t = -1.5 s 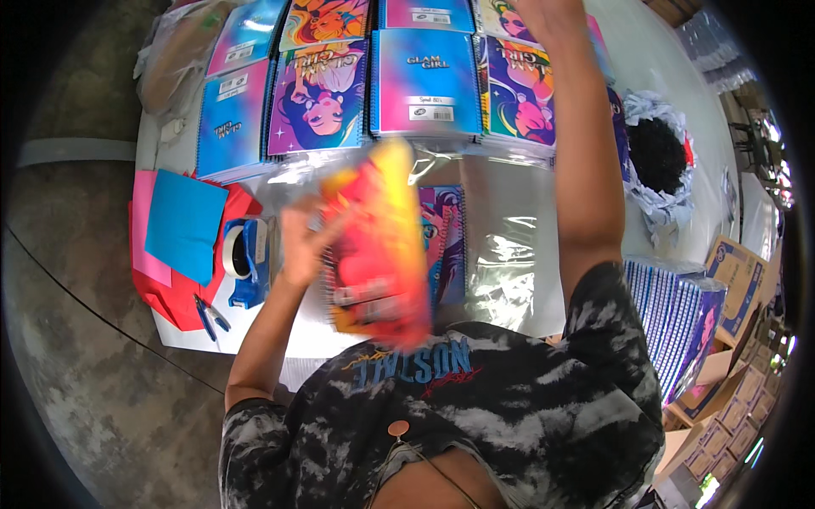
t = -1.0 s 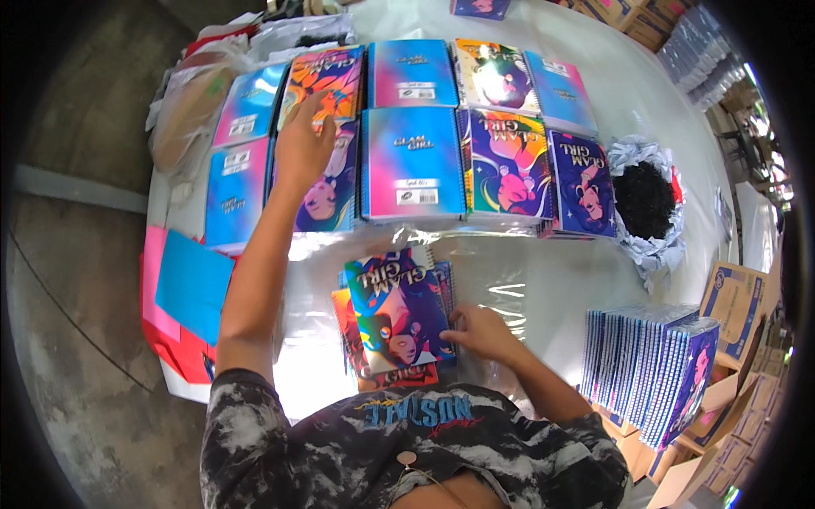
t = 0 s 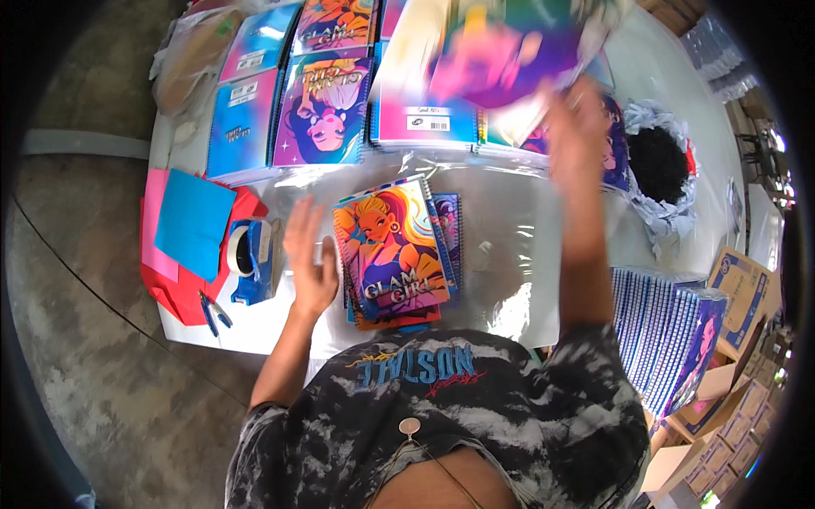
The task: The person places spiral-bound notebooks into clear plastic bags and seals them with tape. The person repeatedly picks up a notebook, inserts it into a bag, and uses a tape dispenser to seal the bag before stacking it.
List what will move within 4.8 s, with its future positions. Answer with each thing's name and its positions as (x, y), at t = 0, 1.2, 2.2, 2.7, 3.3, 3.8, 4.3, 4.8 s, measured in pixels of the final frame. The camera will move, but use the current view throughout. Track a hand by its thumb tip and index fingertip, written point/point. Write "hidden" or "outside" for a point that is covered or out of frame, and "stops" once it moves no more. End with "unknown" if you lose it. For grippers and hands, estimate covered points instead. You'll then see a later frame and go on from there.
stack of spiral notebooks: (397, 257) (411, 294) (420, 329) (423, 346) (426, 278) (402, 249) stops
clear plastic wrap: (490, 255) (490, 255) (490, 255) (490, 255) (490, 255) (490, 255) (411, 281) (406, 300)
left hand: (335, 244)/(326, 209) (376, 264)/(324, 237) (406, 345)/(364, 264) (403, 360)/(363, 280) (404, 307)/(390, 279) (353, 252)/(333, 255) (324, 232)/(315, 231) (355, 267)/(348, 279)
right hand: (535, 90)/(544, 72) (467, 285)/(484, 272) (436, 335)/(472, 269) (449, 371)/(486, 286) (431, 311)/(448, 274) (480, 249)/(486, 253) (513, 248)/(510, 245) (455, 253)/(455, 251)

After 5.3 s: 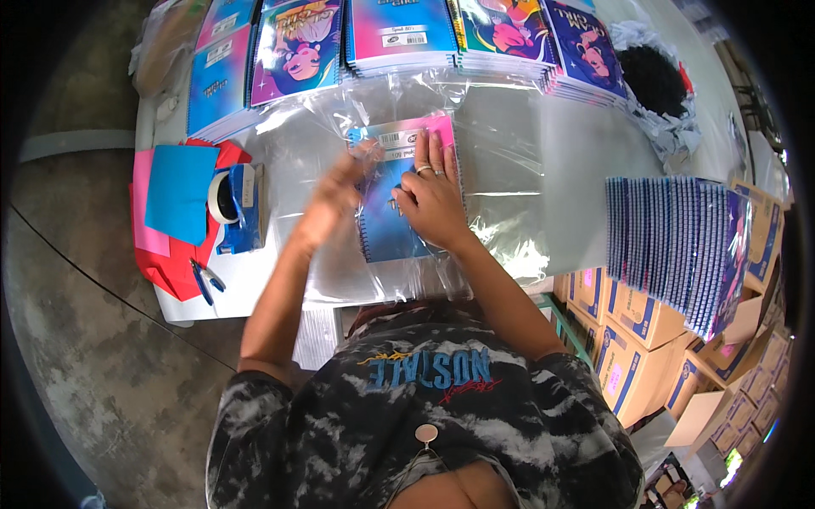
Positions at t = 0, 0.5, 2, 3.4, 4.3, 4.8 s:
stack of spiral notebooks: (405, 188) (402, 187) (409, 186) (403, 181) (383, 169) (374, 170)
clear plastic wrap: (401, 191) (400, 184) (405, 198) (402, 189) (382, 195) (375, 179)
left hand: (359, 195)/(372, 145) (390, 21)/(362, 6) (448, 284)/(431, 241) (365, 162)/(334, 151) (325, 124)/(280, 81) (377, 183)/(394, 168)
right hand: (397, 191)/(413, 191) (392, 192)/(406, 191) (401, 193)/(414, 197) (419, 163)/(455, 119) (398, 186)/(375, 157) (404, 166)/(405, 136)

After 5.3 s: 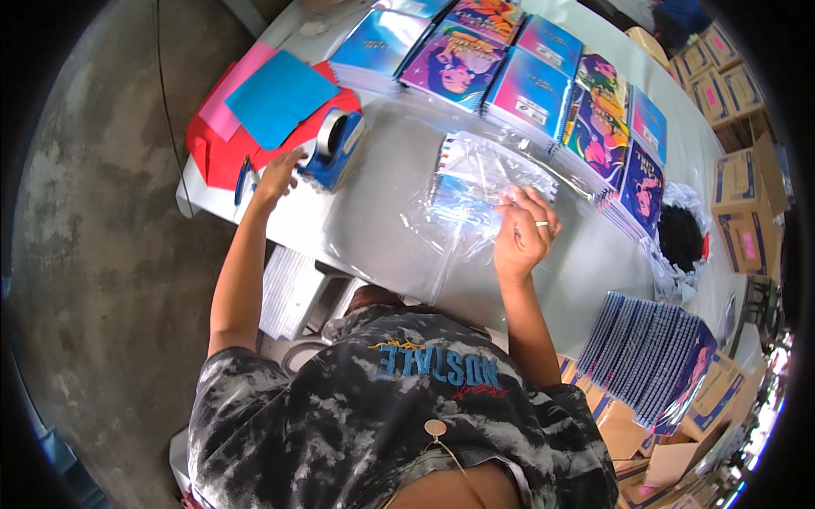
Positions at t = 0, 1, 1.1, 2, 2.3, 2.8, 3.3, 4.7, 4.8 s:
stack of spiral notebooks: (490, 185) (490, 184) (495, 186) (485, 173) (485, 173) (477, 164) stops
clear plastic wrap: (471, 197) (474, 195) (474, 197) (499, 153) (490, 157) (480, 159) (479, 160) (485, 170) (482, 169)
left hand: (298, 150)/(305, 159) (467, 203)/(451, 226) (458, 219)/(441, 242) (471, 88)/(447, 94) (417, 125)/(408, 91) (432, 157)/(408, 124) (431, 162)/(418, 130) (465, 183)/(487, 163) (459, 195)/(486, 175)
right hand: (506, 202)/(500, 213) (499, 215)/(499, 177) (495, 216)/(499, 170) (561, 115)/(552, 131) (512, 200)/(589, 178) (504, 156)/(557, 147) (455, 164)/(465, 134) (486, 184)/(504, 168) (485, 186)/(490, 173)

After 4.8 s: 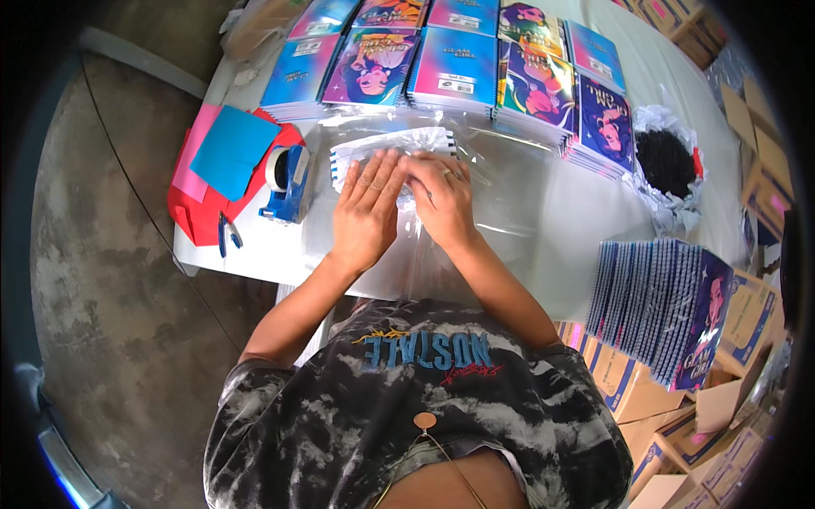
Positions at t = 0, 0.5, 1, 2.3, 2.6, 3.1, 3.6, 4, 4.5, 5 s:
stack of spiral notebooks: (395, 163) (398, 167) (403, 165) (725, 335) (722, 327) stops
clear plastic wrap: (397, 163) (398, 174) (402, 173) (726, 336) (723, 332) (723, 332) (723, 332) (723, 332) hidden hidden
blue and pink spiral notebook: hidden hidden hidden (671, 185) (638, 143) (528, 268) (457, 210) (455, 194) stops
rainbow Glam Girl notebook: hidden hidden hidden hidden hidden hidden (339, 1) (407, 199) hidden hidden
purple Glam Girl notebook: (372, 67) (372, 67) (372, 67) (372, 67) (372, 67) (372, 67) (372, 67) (372, 67) (417, 192) (412, 190)
blue and pink spiral notebook: (455, 65) (455, 65) (455, 65) (455, 65) (455, 65) (455, 65) (455, 65) (455, 65) (452, 65) (561, 22)
left hand: (390, 194)/(406, 167) (271, 198)/(281, 205) (326, 179)/(352, 196) (694, 294)/(734, 291) (660, 173)/(666, 138) (606, 149)/(607, 119) (380, 67)/(365, 35) (364, 156)/(386, 122) (418, 262)/(420, 228) (280, 75)/(252, 77)
right hand: (412, 176)/(405, 164) (416, 184)/(416, 191) (417, 185)/(418, 193) (684, 403)/(709, 398) (631, 406)/(648, 412) (550, 288)/(555, 274) (487, 217)/(486, 204) (475, 165)/(489, 158) (465, 106)/(459, 80) (610, 54)/(598, 52)

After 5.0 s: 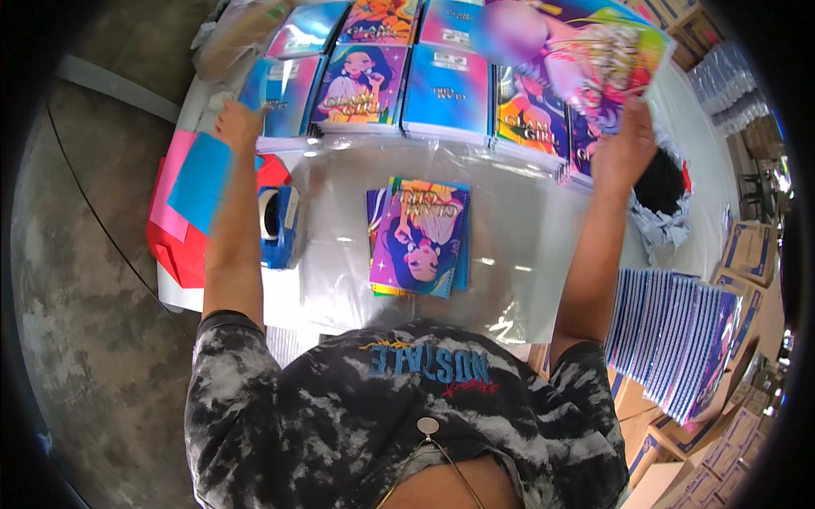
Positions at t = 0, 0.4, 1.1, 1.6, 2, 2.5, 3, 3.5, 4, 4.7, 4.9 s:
blue and pink spiral notebook: (579, 57) (640, 115) (418, 234) (418, 234) hidden hidden hidden hidden hidden hidden hidden
blue and pink spiral notebook: (274, 97) (410, 228) hidden hidden hidden hidden hidden hidden hidden hidden hidden
red and yellow spiral notebook: (307, 29) (307, 29) (317, 23) (312, 23) (412, 222) hidden hidden hidden hidden hidden hidden
blue and pink spiral notebook: (452, 23) (452, 23) (465, 20) outside (545, 145) (413, 226) (413, 226) hidden hidden hidden hidden
orange Glam Girl notebook: (378, 20) (378, 20) (378, 20) (378, 20) (378, 20) (378, 15) outside (359, 216) (370, 223) hidden hidden
cream and green Glam Girl notebook: (527, 37) (527, 37) (527, 37) (527, 37) (527, 37) (530, 26) (539, 22) (415, 230) (427, 243) hidden hidden
blue and pink spiral notebook: (591, 67) (591, 67) (591, 67) (591, 67) (591, 67) (591, 67) (591, 67) (591, 67) (599, 73) (411, 249) (411, 246)
left hand: (262, 97)/(232, 100) (353, 201)/(366, 182) (343, 28)/(341, 16) (349, 13)/(338, 13) (370, 220)/(353, 218) (373, 21)/(337, 14) (332, 15)/(322, 17) (352, 242)/(366, 232) (390, 271)/(351, 234) (391, 241)/(359, 228) (396, 234)/(379, 230)
right hand: (628, 98)/(615, 92) (615, 194)/(627, 183) (471, 46)/(503, 38) (507, 16)/(516, 9) (557, 197)/(557, 174) (531, 69)/(542, 65) (561, 56)/(568, 45) (459, 216)/(432, 209) (621, 89)/(634, 94) (457, 218)/(463, 218) (452, 214)/(469, 209)

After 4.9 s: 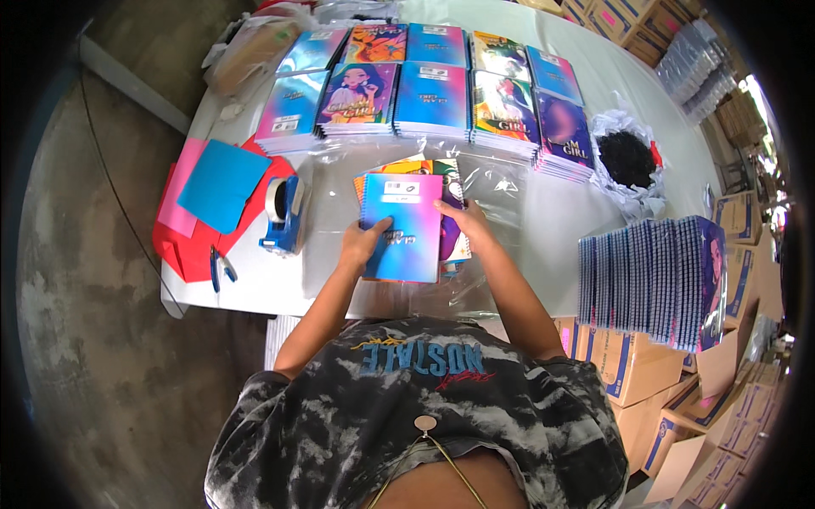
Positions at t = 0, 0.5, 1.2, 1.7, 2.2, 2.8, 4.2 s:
stack of spiral notebooks: (410, 223) (408, 220) (413, 223) (421, 238) (408, 210) stops
left hand: (387, 223)/(371, 226) (388, 220)/(380, 223) (376, 253)/(346, 194) (400, 269)/(376, 213) (393, 227)/(379, 239) (342, 208)/(332, 201) (328, 202)/(324, 203)
right hand: (436, 203)/(452, 202) (436, 200)/(447, 202) (455, 261)/(469, 188) (450, 267)/(462, 210) (425, 222)/(440, 243) (490, 234)/(502, 223) (506, 213)/(507, 218)

